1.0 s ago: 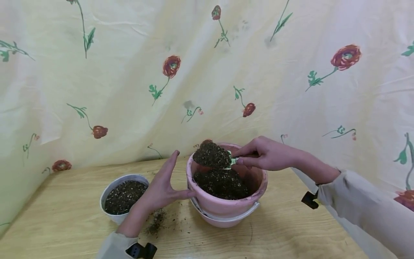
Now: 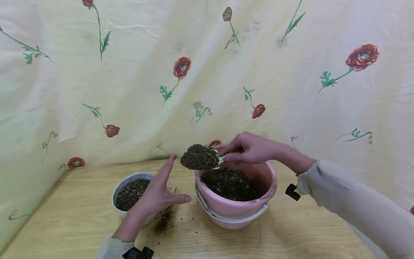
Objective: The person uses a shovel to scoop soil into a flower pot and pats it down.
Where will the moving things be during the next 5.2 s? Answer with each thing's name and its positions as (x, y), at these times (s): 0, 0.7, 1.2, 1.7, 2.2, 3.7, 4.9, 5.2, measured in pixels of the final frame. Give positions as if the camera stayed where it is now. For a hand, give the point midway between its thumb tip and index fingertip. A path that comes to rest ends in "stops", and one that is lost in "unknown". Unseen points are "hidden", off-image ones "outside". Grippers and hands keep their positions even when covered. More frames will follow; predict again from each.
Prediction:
small green garden shovel: (211, 159) (187, 160) (170, 165) (157, 173) (149, 177) (152, 180) (144, 167) (139, 163)
left hand: (189, 175) (163, 177) (150, 179) (142, 182) stops
right hand: (229, 160) (205, 161) (187, 166) (173, 174) (169, 179) (171, 175) (162, 158) (160, 155)

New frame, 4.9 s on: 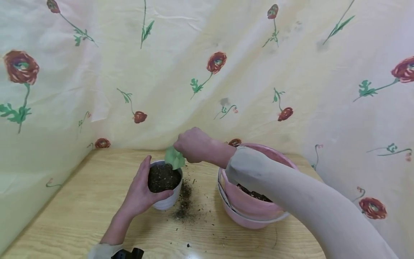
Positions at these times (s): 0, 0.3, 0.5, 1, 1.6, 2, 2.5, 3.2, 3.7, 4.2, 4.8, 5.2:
small green garden shovel: (175, 157) (173, 152) (172, 161) (174, 168) (182, 158) (194, 152) (226, 147) (260, 156) (274, 169) (282, 176) (278, 189) (272, 190)
right hand: (193, 151) (193, 147) (192, 154) (195, 164) (206, 152) (220, 147) (256, 150) (286, 162) (300, 171) (313, 173) (306, 182) (299, 188)

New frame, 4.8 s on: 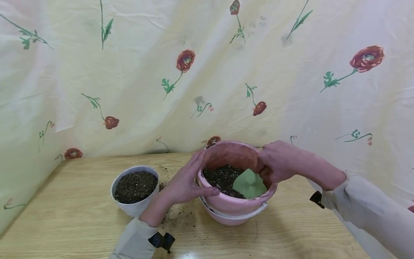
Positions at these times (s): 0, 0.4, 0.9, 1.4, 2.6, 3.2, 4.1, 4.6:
small green garden shovel: (251, 183) (245, 186) (236, 187) (234, 185) (227, 185) (222, 178) (225, 168) (230, 163)
right hand: (276, 175) (270, 181) (257, 187) (254, 186) (247, 195) (244, 188) (245, 183) (250, 173)

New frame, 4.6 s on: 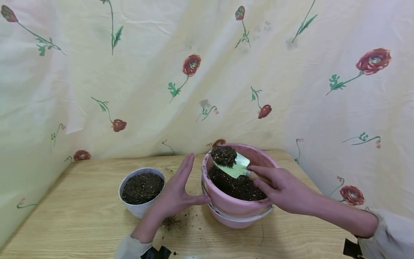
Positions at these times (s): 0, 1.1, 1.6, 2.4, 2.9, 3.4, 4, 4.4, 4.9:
small green garden shovel: (235, 165) (206, 167) (178, 167) (161, 174) (152, 176) (157, 158) (194, 153) (211, 154) (235, 156)
left hand: (208, 176) (186, 175) (161, 175) (147, 177) unknown
right hand: (256, 175) (226, 181) (196, 175) (185, 179) (180, 183) (185, 162) (223, 160) (240, 162) (265, 162)

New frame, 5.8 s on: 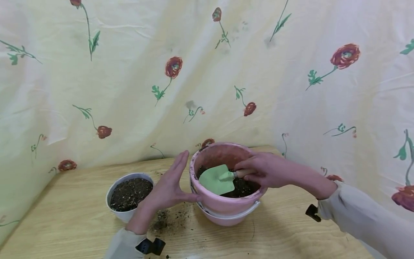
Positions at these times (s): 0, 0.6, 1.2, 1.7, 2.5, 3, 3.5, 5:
small green garden shovel: (221, 178) (220, 181) (221, 176) (222, 176) (226, 187) (225, 179) (221, 168) (211, 158)
right hand: (246, 175) (243, 176) (246, 175) (245, 171) (249, 187) (248, 181) (243, 172) (231, 167)

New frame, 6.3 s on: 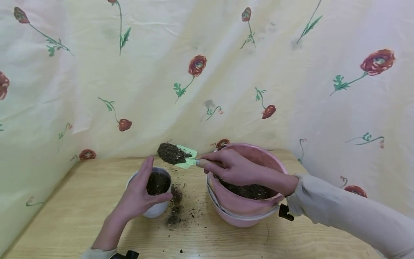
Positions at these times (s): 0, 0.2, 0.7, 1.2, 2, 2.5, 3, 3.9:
small green garden shovel: (185, 158) (178, 161) (171, 167) (165, 171) (166, 170) (164, 155) (182, 148) (230, 139)
right hand: (205, 163) (198, 166) (191, 172) (189, 177) (190, 172) (190, 154) (212, 148) (258, 143)

